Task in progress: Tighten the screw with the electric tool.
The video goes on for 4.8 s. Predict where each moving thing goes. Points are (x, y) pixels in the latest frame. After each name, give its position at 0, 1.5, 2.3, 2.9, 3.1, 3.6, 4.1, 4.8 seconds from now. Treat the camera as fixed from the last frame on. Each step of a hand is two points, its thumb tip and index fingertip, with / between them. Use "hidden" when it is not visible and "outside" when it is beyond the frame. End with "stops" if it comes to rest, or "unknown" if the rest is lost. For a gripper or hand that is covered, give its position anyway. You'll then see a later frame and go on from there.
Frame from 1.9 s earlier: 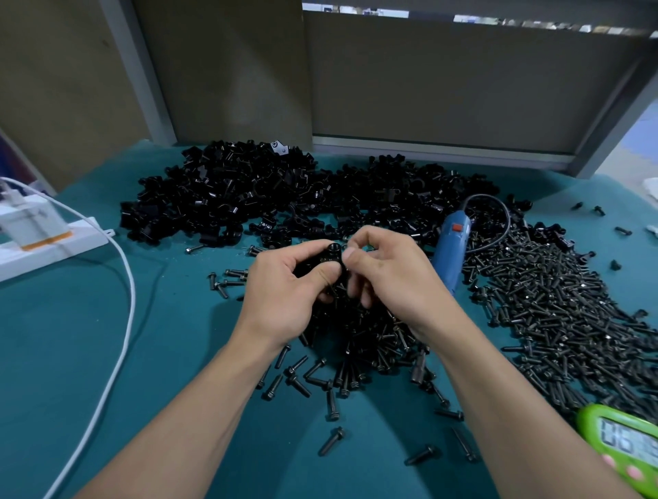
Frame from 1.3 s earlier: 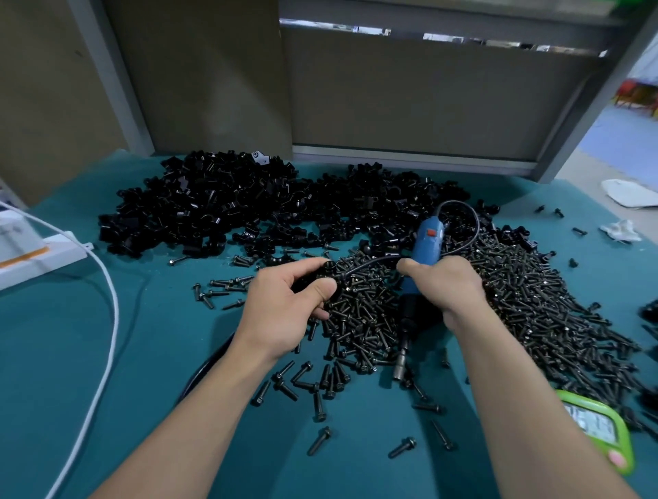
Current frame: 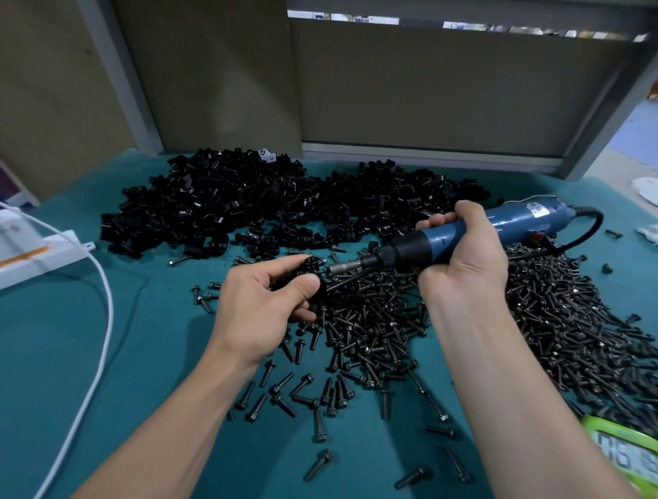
blue electric screwdriver: (458, 236) (449, 241) (450, 237) (448, 239) (436, 239) (400, 252) (451, 239) (443, 229)
black plastic clamp: (306, 274) (306, 278) (304, 283) (278, 289) (249, 264) (290, 272) (294, 280) (308, 300)
left hand: (313, 278)/(310, 254) (318, 290)/(317, 257) (320, 292)/(318, 266) (291, 272)/(294, 275) (248, 243)/(260, 251) (308, 296)/(310, 264) (322, 298)/(320, 282) (328, 322)/(329, 316)
right hand: (440, 204)/(453, 213) (432, 211)/(447, 220) (431, 206)/(444, 213) (432, 211)/(445, 203) (424, 215)/(430, 210) (380, 242)/(395, 234) (443, 204)/(458, 212) (422, 198)/(440, 201)

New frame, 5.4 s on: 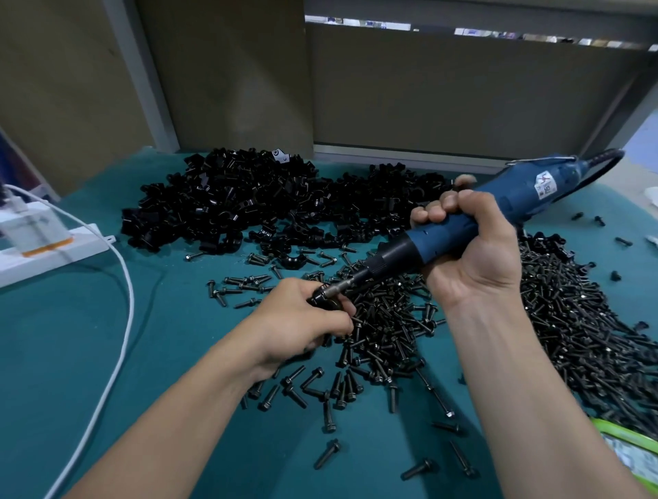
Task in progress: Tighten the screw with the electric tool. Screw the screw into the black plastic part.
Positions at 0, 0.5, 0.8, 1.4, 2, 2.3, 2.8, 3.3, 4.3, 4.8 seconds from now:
blue electric screwdriver: (458, 225) (428, 250) (413, 261) (394, 259) stops
black plastic clamp: (323, 300) (318, 298) (302, 277) (315, 278) (345, 304) (349, 298) (353, 298) (359, 301) (353, 299) (348, 302)
dark metal screw: hidden hidden hidden hidden (404, 321) (388, 298) (373, 300) (377, 296) (374, 308) (367, 304)
left hand: (345, 327)/(353, 316) (342, 326)/(346, 305) (324, 282)/(329, 273) (335, 290)/(337, 272) (359, 318)/(365, 291) (364, 320)/(366, 288) (369, 319)/(372, 291) (372, 321)/(370, 290) (365, 319)/(368, 292) (361, 325)/(365, 298)
right hand: (441, 197)/(457, 187) (417, 239)/(425, 231) (418, 265)/(419, 281) (414, 357)/(383, 343) (406, 328)/(396, 324) (409, 292)/(394, 294) (382, 298)/(371, 303) (386, 288)/(395, 329) (379, 300)/(385, 327) (372, 306)/(386, 337)

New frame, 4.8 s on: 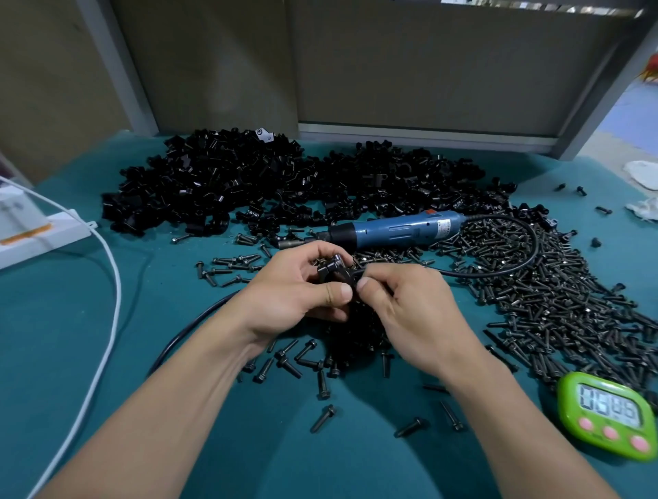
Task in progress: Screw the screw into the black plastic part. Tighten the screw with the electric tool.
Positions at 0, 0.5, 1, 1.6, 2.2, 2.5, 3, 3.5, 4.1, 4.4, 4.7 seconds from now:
blue electric screwdriver: (380, 233) (380, 233) (380, 233) (380, 234) (391, 230) (427, 242) (449, 214) (443, 216) (423, 228) stops
black plastic clamp: (338, 275) (343, 273) (342, 269) (283, 238) (257, 237) (275, 243) (302, 261) (303, 265) (290, 267) stops
left hand: (352, 296)/(355, 269) (358, 293)/(362, 264) (359, 289)/(358, 258) (306, 245)/(290, 228) (275, 235)/(272, 224) (292, 245)/(291, 230) (311, 269)/(323, 252) (312, 271)/(325, 258) (285, 221)/(299, 250) (270, 224)/(273, 264) (275, 223)/(297, 247)
right hand: (362, 277)/(376, 307) (368, 258)/(379, 298) (365, 267)/(368, 285) (404, 231)/(407, 245) (385, 216)/(399, 227) (426, 199)/(430, 208) (443, 180)/(451, 188) (435, 184)/(445, 190) (416, 198)/(427, 204) stops

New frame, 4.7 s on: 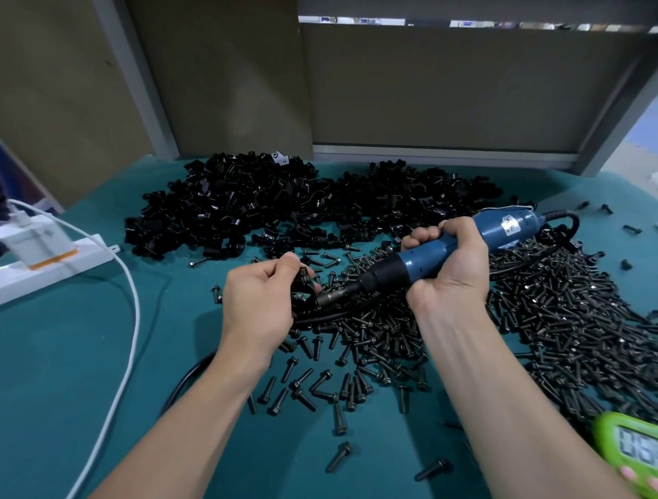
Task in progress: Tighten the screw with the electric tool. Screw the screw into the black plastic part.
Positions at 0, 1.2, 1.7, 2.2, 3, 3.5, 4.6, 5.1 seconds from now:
blue electric screwdriver: (437, 254) (459, 237) (384, 296) (367, 293) (353, 285) stops
black plastic clamp: (302, 289) (265, 270) (282, 274) (275, 262) outside (4, 412) stops
black plastic clamp: hidden hidden hidden hidden hidden hidden (276, 251) (304, 263)
left hand: (291, 249)/(312, 273) (269, 236)/(284, 261) (275, 255)/(301, 253) (260, 241)/(282, 251) outside outside (262, 278)/(271, 226) (297, 276)/(292, 246)
right hand: (430, 223)/(440, 230) (452, 195)/(448, 201) (358, 259)/(383, 259) (328, 249)/(348, 253) outside (92, 310)/(94, 313) (294, 237)/(277, 245) (302, 273)/(306, 246)

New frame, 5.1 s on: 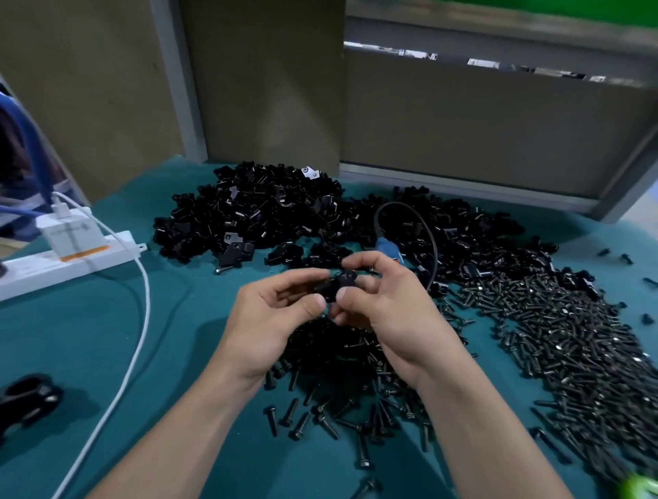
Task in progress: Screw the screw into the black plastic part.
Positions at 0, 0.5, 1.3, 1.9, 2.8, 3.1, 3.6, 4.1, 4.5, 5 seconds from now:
black plastic clamp: (338, 286) (322, 292) (338, 270) (348, 268) (333, 276) (339, 293) (336, 295) (358, 300) (354, 293) (351, 293)
left hand: (331, 298)/(330, 269) (330, 318)/(325, 292) (329, 264)/(333, 248) (345, 275)/(342, 234) (326, 287)/(339, 258) (340, 294)/(357, 275) (339, 293)/(357, 287) (363, 310)/(373, 263) (363, 289)/(369, 267) (346, 281)/(369, 270)
right hand: (335, 295)/(341, 269) (321, 297)/(322, 281) (337, 290)/(331, 275) (341, 282)/(355, 275) (344, 285)/(345, 285) (354, 300)/(351, 297) (373, 276)/(377, 264) (352, 259)/(352, 300) (365, 273)/(351, 283) (364, 302)/(359, 272)

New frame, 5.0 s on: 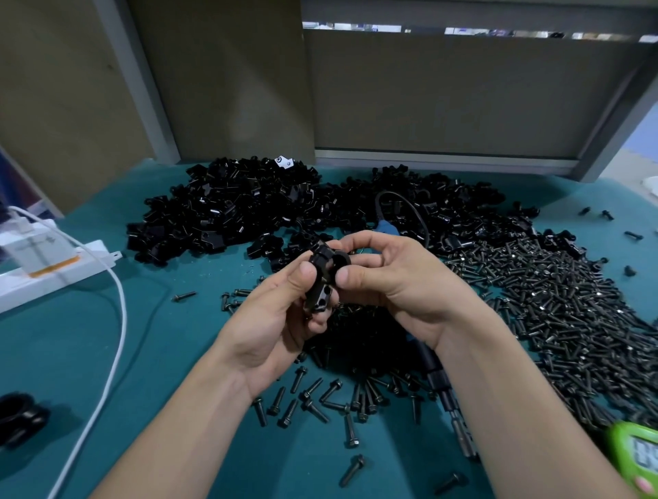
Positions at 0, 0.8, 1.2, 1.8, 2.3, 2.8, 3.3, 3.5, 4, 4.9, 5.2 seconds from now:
black plastic clamp: (324, 276) (316, 269) (291, 267) (305, 275) (321, 282) (313, 275) (307, 277) (305, 277) (308, 280) (308, 280) (318, 289)
dark metal screw: hidden hidden hidden (333, 274) (334, 269) (329, 261) (323, 261) (324, 264) (326, 272) (323, 270) hidden
left hand: (315, 263)/(340, 250) (315, 266)/(326, 251) (292, 259)/(293, 253) (308, 270)/(312, 256) (333, 282)/(336, 256) (333, 277)/(329, 243) (322, 278)/(323, 250) (321, 278)/(322, 250) (324, 281)/(330, 255) (323, 278)/(332, 251) (331, 287)/(341, 270)
right hand: (337, 283)/(332, 255) (312, 296)/(332, 267) (338, 364)/(328, 358) (347, 279)/(347, 280) (333, 278)/(341, 275) (328, 266)/(336, 272) (324, 255)/(334, 280) (323, 252)/(335, 283) (328, 275)/(335, 299) (322, 263)/(334, 296) (328, 278)/(344, 301)

